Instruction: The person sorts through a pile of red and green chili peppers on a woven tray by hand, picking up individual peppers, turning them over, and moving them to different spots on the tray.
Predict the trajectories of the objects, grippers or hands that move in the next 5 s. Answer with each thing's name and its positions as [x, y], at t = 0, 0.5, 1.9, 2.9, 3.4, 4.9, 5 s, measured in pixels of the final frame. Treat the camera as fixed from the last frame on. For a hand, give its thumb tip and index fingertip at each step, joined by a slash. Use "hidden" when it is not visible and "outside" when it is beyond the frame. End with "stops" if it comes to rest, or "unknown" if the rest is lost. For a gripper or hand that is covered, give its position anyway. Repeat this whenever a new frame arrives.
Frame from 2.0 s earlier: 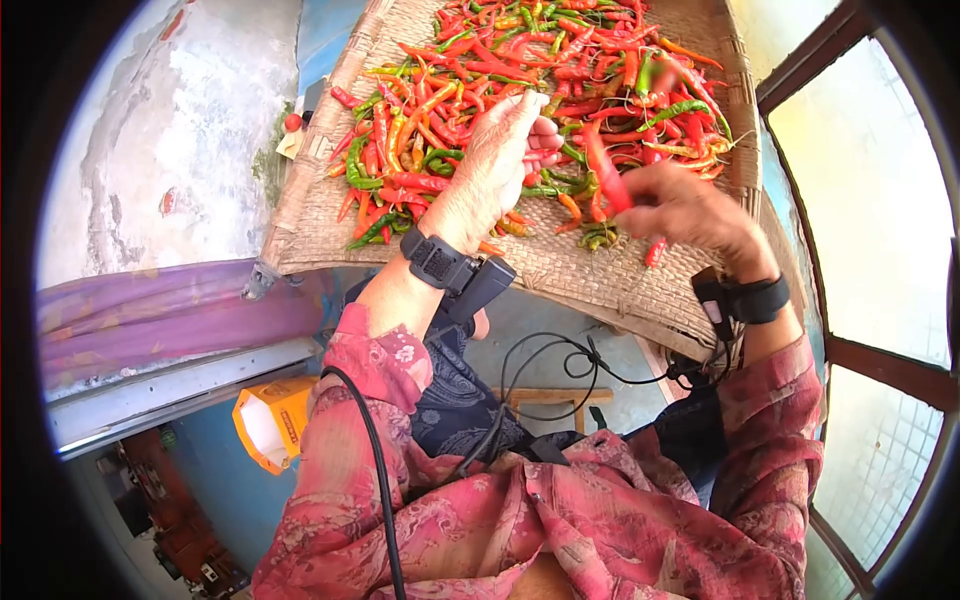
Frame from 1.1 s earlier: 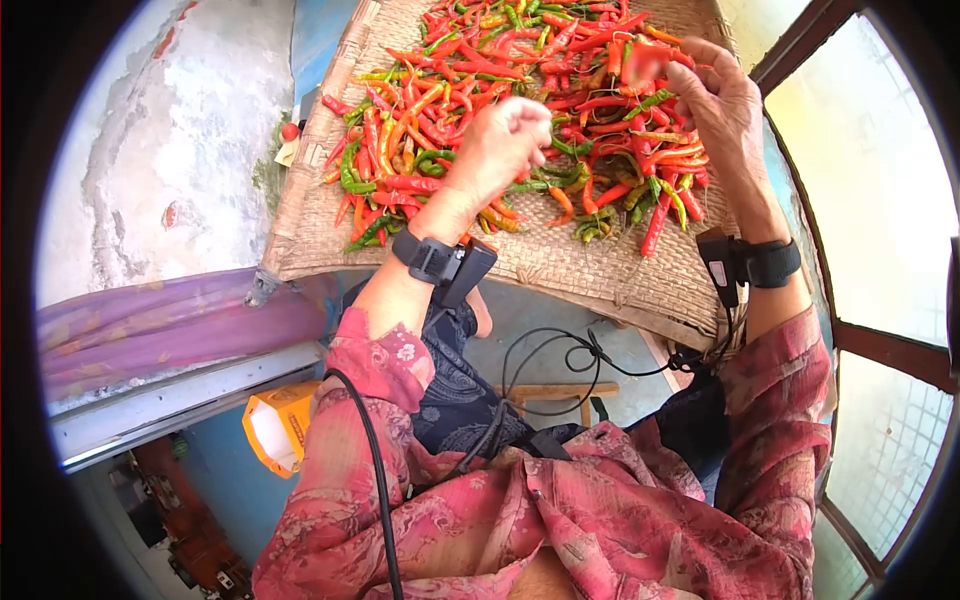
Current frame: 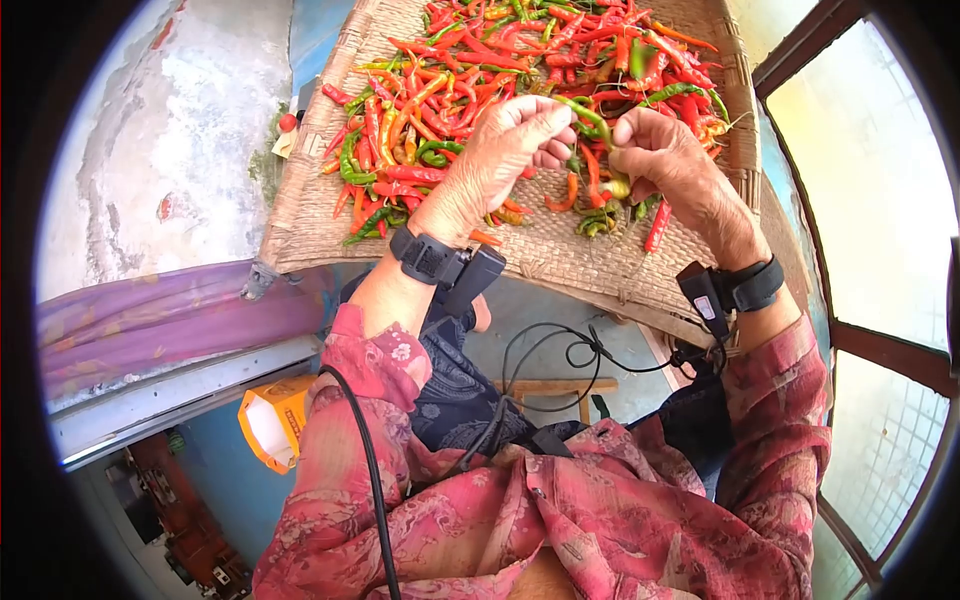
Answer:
short yellow-green chili: [615, 189] [631, 67] hidden hidden hidden hidden hidden
slender green chili: [586, 117] [648, 40] [641, 50] stops
slender orange chili: hidden hidden [541, 140] [596, 163] [615, 84] [611, 92] [611, 92]
bent light green chili: hidden hidden hidden hidden hidden [579, 138] [605, 153]
left hand: [566, 115]/[573, 117] [546, 94]/[557, 103] [552, 100]/[550, 97] [538, 85]/[539, 92] [579, 159]/[554, 140] [594, 136]/[595, 124] [588, 134]/[587, 124]
right hand: [609, 154]/[617, 149] [670, 68]/[658, 54] [594, 131]/[590, 121] [612, 172]/[608, 163] [655, 92]/[651, 93] [588, 158]/[598, 171] [618, 152]/[628, 163]

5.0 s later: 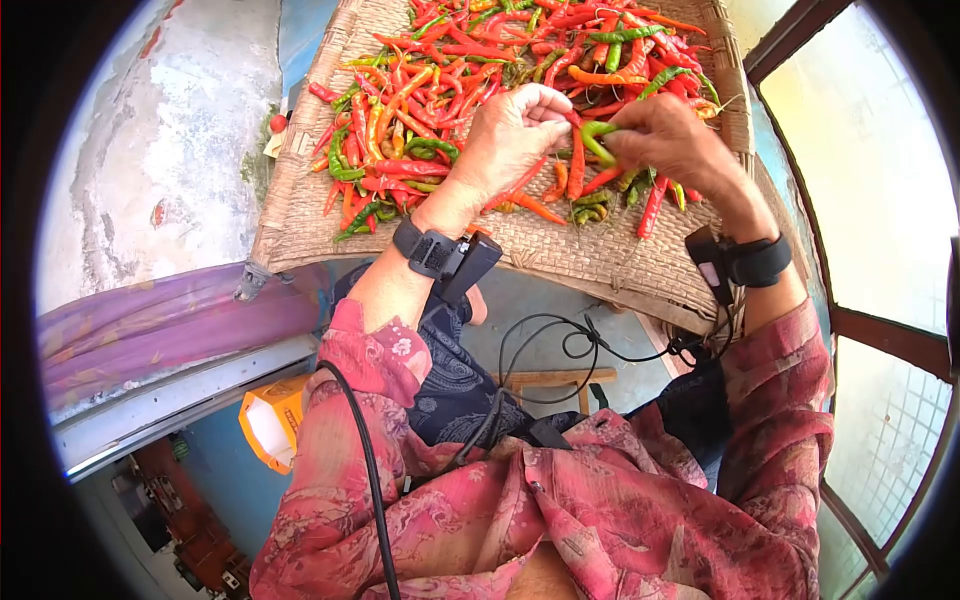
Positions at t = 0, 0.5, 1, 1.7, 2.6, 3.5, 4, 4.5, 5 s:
bent light green chili: [594, 139] [613, 56] [613, 56] [613, 56] hidden hidden hidden hidden hidden
tapered red chili: hidden [568, 116] [567, 112] [611, 116] [637, 49] hidden hidden hidden hidden
long red chili: hidden hidden hidden hidden hidden [619, 85] [619, 49] hidden hidden
pointed red chili: hidden hidden hidden hidden hidden hidden [534, 160] [593, 71] [643, 59]
left hand: [574, 120]/[573, 110] [587, 167]/[584, 151] [572, 125]/[563, 105] [518, 75]/[520, 73] [563, 117]/[563, 122] [458, 179]/[484, 139] [536, 152]/[538, 143] [481, 156]/[491, 123] [531, 109]/[521, 93]
right hand: [606, 137]/[617, 148] [648, 200]/[641, 195] [648, 207]/[670, 216] [628, 156]/[634, 157] [563, 169]/[564, 191] [624, 75]/[609, 101] [553, 176]/[546, 151] [611, 82]/[599, 102] [571, 146]/[569, 160]

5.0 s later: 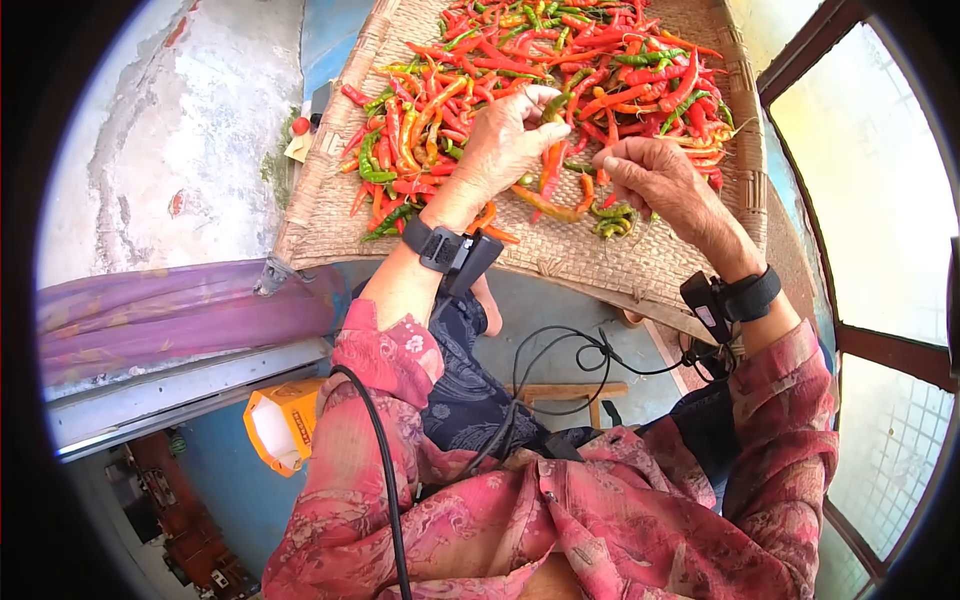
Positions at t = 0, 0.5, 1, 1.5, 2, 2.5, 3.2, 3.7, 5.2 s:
olive green chili: [555, 105] [558, 115] [562, 127] [647, 77] hidden hidden hidden hidden hidden
wrinkled green chili: hidden [519, 144] [530, 153] [537, 159] [578, 178] [663, 81] [615, 72] stops
straight red chili: hidden hidden hidden [568, 170] [572, 161] [576, 153] [645, 89] [677, 96] hidden
left hand: [564, 124]/[553, 108] [608, 189]/[630, 169] [565, 121]/[573, 118] [525, 161]/[529, 142] [595, 197]/[593, 176] [575, 174]/[555, 164] [529, 101]/[527, 72] [518, 100]/[521, 73] [578, 206]/[596, 177]
right hand: [603, 160]/[599, 174] [622, 137]/[609, 153] [608, 139]/[611, 131] [681, 72]/[650, 78] [593, 177]/[604, 190] [673, 82]/[684, 66] [639, 107]/[627, 119] [642, 142]/[629, 149] [636, 163]/[620, 178]

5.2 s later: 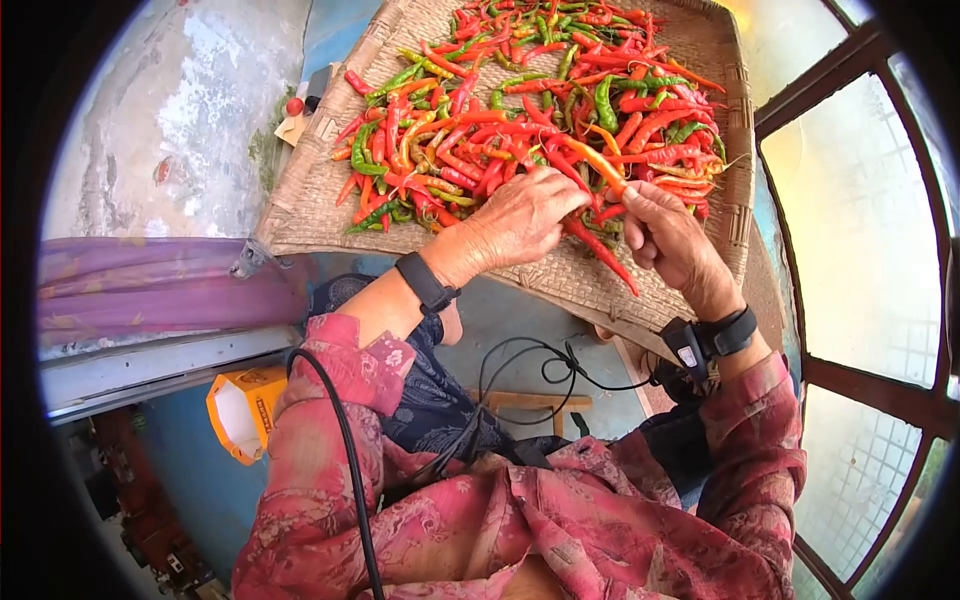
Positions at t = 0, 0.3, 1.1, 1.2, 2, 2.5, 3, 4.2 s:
long bright red chili: hidden hidden [586, 166] [603, 150] hidden hidden hidden hidden
pointed crimson chili: hidden hidden [580, 203] [580, 203] [585, 128] [641, 148] hidden hidden
small red chili: hidden hidden hidden hidden hidden [564, 156] [615, 148] hidden
left hand: [567, 223]/[589, 196] [571, 145]/[570, 154] [574, 169]/[573, 152] [565, 160]/[556, 148] [589, 128]/[596, 143] [555, 143]/[560, 132] [595, 164]/[587, 154] [580, 192]/[606, 187]
right hand: [630, 188]/[612, 201] [595, 195]/[593, 222] [606, 186]/[621, 192] [640, 174]/[648, 186] [584, 183]/[583, 178] [656, 128]/[641, 129] [608, 159]/[591, 176] [615, 173]/[598, 196]

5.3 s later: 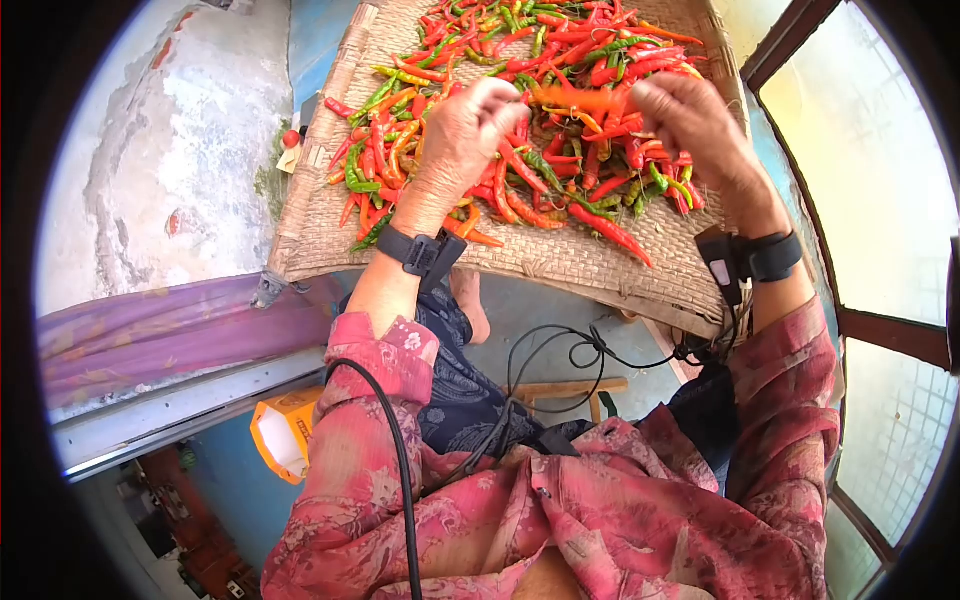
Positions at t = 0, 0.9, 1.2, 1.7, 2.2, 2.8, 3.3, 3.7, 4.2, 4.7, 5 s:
long orange chili: [578, 99] [642, 63] [642, 63] [642, 63] [642, 63] hidden hidden hidden hidden hidden hidden
large red chili: [610, 232] [533, 113] [617, 38] hidden hidden hidden hidden hidden hidden hidden hidden
long twisted green chili: hidden hidden hidden [547, 94] [549, 117] [620, 51] [617, 58] [617, 58] [617, 58] hidden hidden
long scarlet chili: hidden hidden hidden hidden hidden hidden hidden hidden [509, 75] [589, 44] [593, 39]
left hand: [520, 111]/[514, 98] [564, 130]/[567, 131] [534, 171]/[549, 148] [527, 103]/[517, 85] [557, 127]/[536, 110] [529, 126]/[521, 119] [579, 164]/[568, 172] [491, 78]/[494, 82] [526, 80]/[528, 89] [522, 122]/[509, 119] [529, 139]/[514, 115]
right hand: [633, 88]/[634, 116] [566, 162]/[568, 172] [635, 71]/[630, 60] [582, 134]/[583, 159] [597, 116]/[590, 141] [660, 55]/[638, 59] [578, 169]/[575, 179] [587, 184]/[585, 193] [588, 123]/[578, 123] [610, 85]/[594, 99] [607, 105]/[598, 119]

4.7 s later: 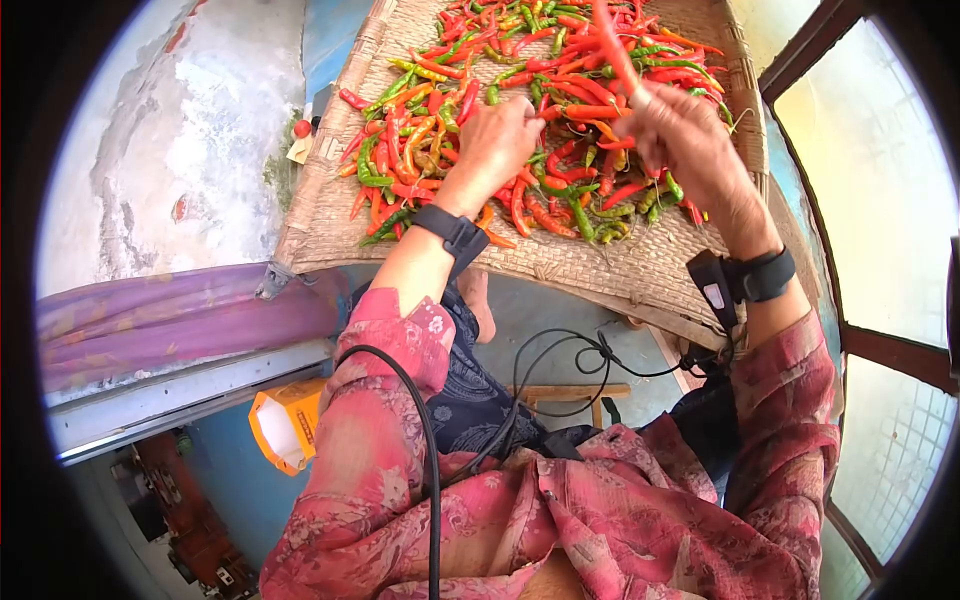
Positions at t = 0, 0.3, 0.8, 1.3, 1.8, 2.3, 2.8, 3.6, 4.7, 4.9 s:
thick red chili: hidden hidden [568, 107] [642, 85] [653, 81] hidden hidden hidden hidden hidden
small green chili: hidden hidden hidden hidden hidden hidden [582, 139] [615, 47] stops
long glossy red chili: hidden hidden hidden hidden hidden hidden hidden hidden [641, 83] [609, 104]
left hand: [540, 123]/[527, 120] [545, 141]/[532, 116] [578, 128]/[569, 110] [576, 126]/[576, 127] [587, 127]/[590, 122] [567, 178]/[566, 161] [577, 124]/[590, 135] [546, 177]/[549, 170] [576, 228]/[585, 212] [583, 215]/[593, 198]
right hand: [635, 92]/[616, 105] [629, 111]/[619, 125] [591, 141]/[606, 132] [668, 77]/[666, 63] [605, 127]/[603, 135] [663, 81]/[673, 57] [574, 186]/[590, 182] [615, 146]/[610, 142] [678, 75]/[703, 50] [654, 103]/[680, 57]

